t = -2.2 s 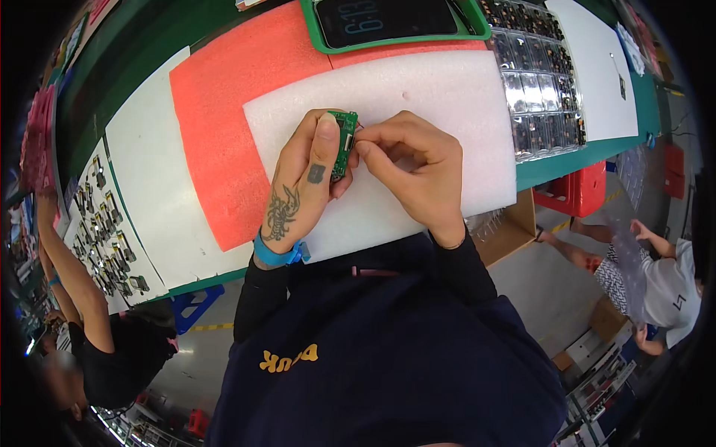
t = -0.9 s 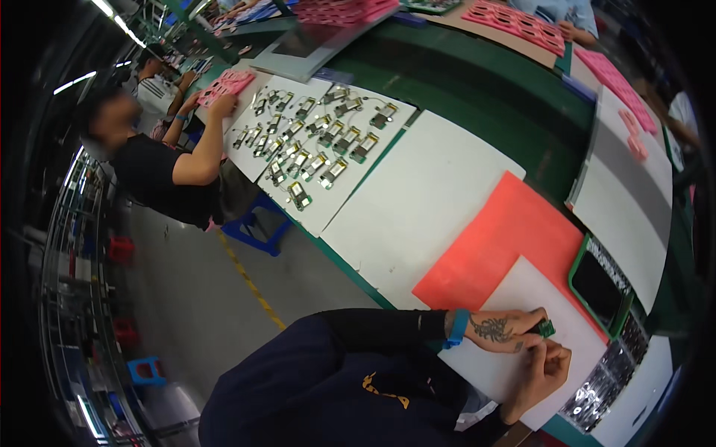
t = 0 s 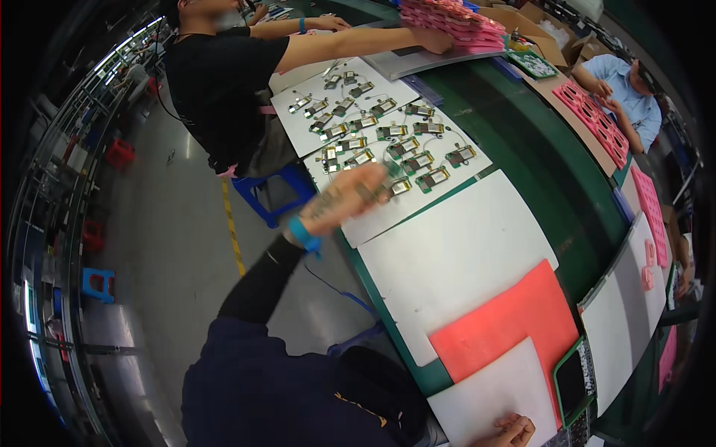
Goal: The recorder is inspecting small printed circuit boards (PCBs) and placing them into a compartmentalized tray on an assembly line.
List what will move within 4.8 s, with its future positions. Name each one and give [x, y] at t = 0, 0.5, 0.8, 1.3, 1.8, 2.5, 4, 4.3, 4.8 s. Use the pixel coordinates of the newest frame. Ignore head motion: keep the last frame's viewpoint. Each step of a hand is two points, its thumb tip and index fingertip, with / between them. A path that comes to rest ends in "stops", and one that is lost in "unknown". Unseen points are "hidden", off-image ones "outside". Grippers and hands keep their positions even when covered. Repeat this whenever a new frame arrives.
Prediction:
green circuit board with battery: [390, 175] [297, 111] [299, 116] [296, 115] [280, 107] [276, 122] [305, 87] [305, 87] hidden
left hand: [383, 172]/[387, 190] [302, 113]/[289, 112] [305, 117]/[292, 115] [304, 117]/[292, 117] [285, 109]/[280, 116] [280, 125]/[274, 117] [303, 86]/[295, 89] [305, 97]/[303, 94] [307, 95]/[304, 78]

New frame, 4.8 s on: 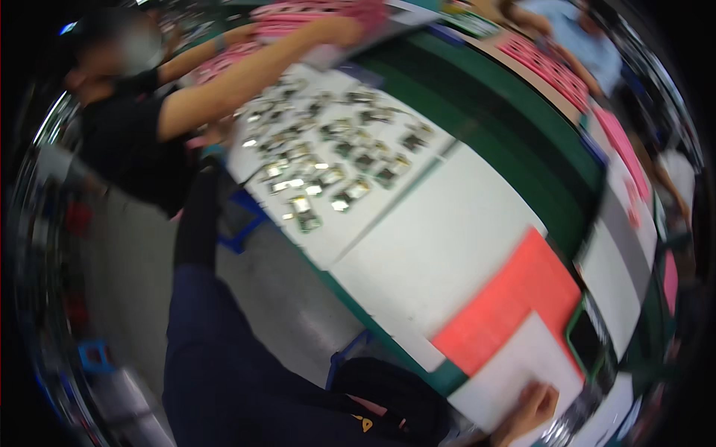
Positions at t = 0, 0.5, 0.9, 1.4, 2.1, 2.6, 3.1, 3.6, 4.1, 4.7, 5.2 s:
green circuit board with battery: hidden [610, 435] [610, 435] [614, 427] [549, 376] [548, 369] [551, 371] [552, 377] [555, 378] [549, 365] [241, 144]
small camera module: hidden hidden hidden hidden hidden [562, 424] [540, 391] [536, 375] [536, 372] hidden hidden
left hand: [232, 118]/[225, 101] [339, 220]/[340, 222] [453, 406]/[490, 383] [486, 422]/[516, 397] [546, 355]/[548, 345] [537, 359]/[539, 352] [542, 354]/[537, 359] [548, 350]/[539, 363] [549, 356]/[540, 366] [546, 373]/[535, 367] [232, 128]/[250, 130]
right hand: [542, 384]/[538, 390] [535, 385]/[534, 386] [604, 434]/[609, 438] [600, 433]/[599, 432] [565, 435]/[568, 431] [559, 434]/[562, 430] [533, 397]/[542, 393] [529, 381]/[538, 377] [530, 381]/[538, 374] [542, 385]/[544, 373] [546, 382]/[536, 385]

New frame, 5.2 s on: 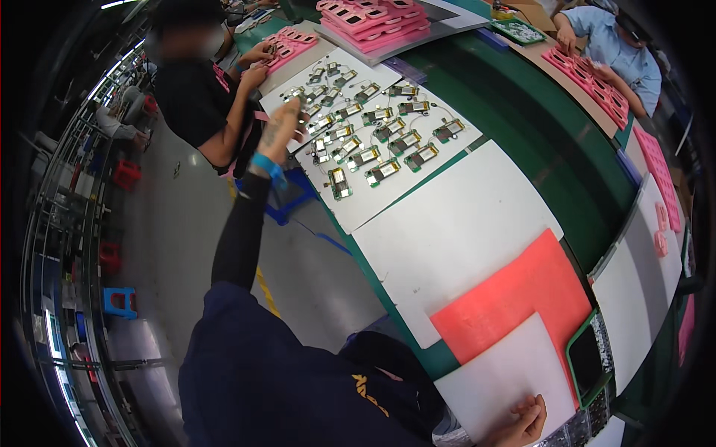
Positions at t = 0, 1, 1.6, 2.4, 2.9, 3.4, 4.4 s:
green circuit board with battery: [300, 114] [281, 88] [283, 92] hidden hidden hidden hidden
left hand: [294, 100]/[310, 104] [287, 92]/[282, 85] [288, 97]/[281, 91] [435, 390]/[469, 383] [459, 353]/[489, 325] [440, 350]/[483, 325] [420, 355]/[437, 352]
right hand: [537, 407]/[525, 406] [535, 409]/[524, 403] [533, 402]/[527, 393] [497, 418]/[516, 411] [471, 433]/[499, 431] [474, 433]/[502, 431] [464, 427]/[479, 425]

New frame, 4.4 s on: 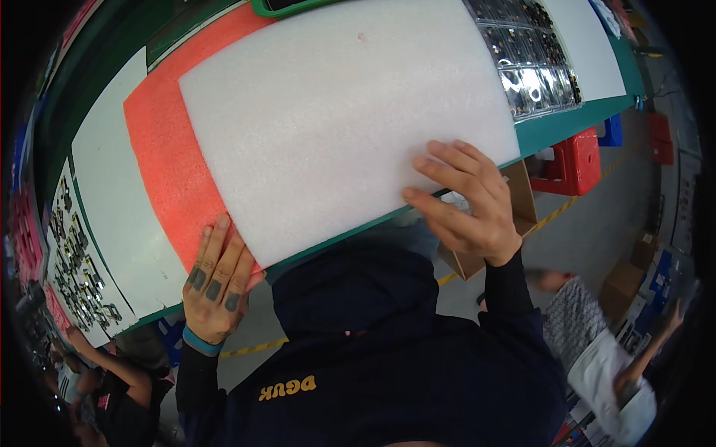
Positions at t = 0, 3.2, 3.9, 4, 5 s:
white cardboard sheet: [87, 255] [86, 259] [81, 273] [76, 274] [86, 253]
left hand: [258, 266]/[252, 245] [121, 281]/[107, 289] [129, 263]/[105, 262] [129, 261]/[104, 260] [92, 142]/[81, 147]
right hand: [412, 206]/[411, 184] [386, 205]/[385, 192] [392, 222]/[389, 206] [392, 221]/[389, 205] [387, 206]/[379, 190]

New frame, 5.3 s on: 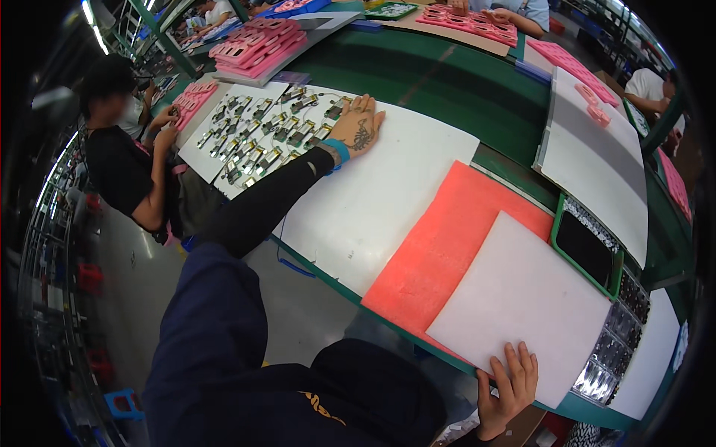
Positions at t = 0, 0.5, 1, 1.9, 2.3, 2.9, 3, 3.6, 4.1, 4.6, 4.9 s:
left hand: [379, 119]/[370, 104] [318, 101]/[310, 76] [308, 210]/[270, 187] unknown
right hand: [480, 372]/[491, 361] [490, 371]/[497, 362] [490, 372]/[498, 358] [488, 377]/[497, 362] [491, 379]/[503, 365] [328, 78]/[330, 73] [321, 61]/[324, 57] [309, 77]/[319, 77] [307, 79]/[319, 77] [299, 89]/[302, 88] [276, 243]/[250, 221]

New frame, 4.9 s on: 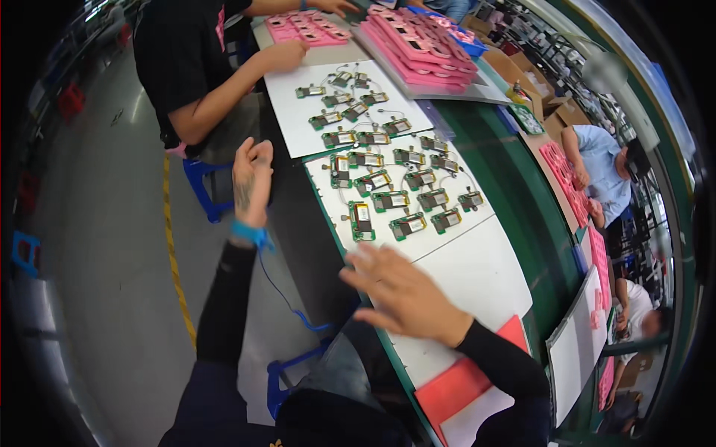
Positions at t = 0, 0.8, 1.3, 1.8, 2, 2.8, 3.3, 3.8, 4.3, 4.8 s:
left hand: [266, 147]/[254, 147] [437, 405]/[457, 403] [385, 272]/[411, 264] [394, 289]/[412, 264] [387, 277]/[400, 249] [370, 279]/[385, 250] [400, 292]/[415, 264] [401, 336]/[404, 325] [418, 311]/[426, 274] outside/[354, 445]
right hand: [365, 304]/[351, 264] outside outside outside outside outside outside outside outside outside

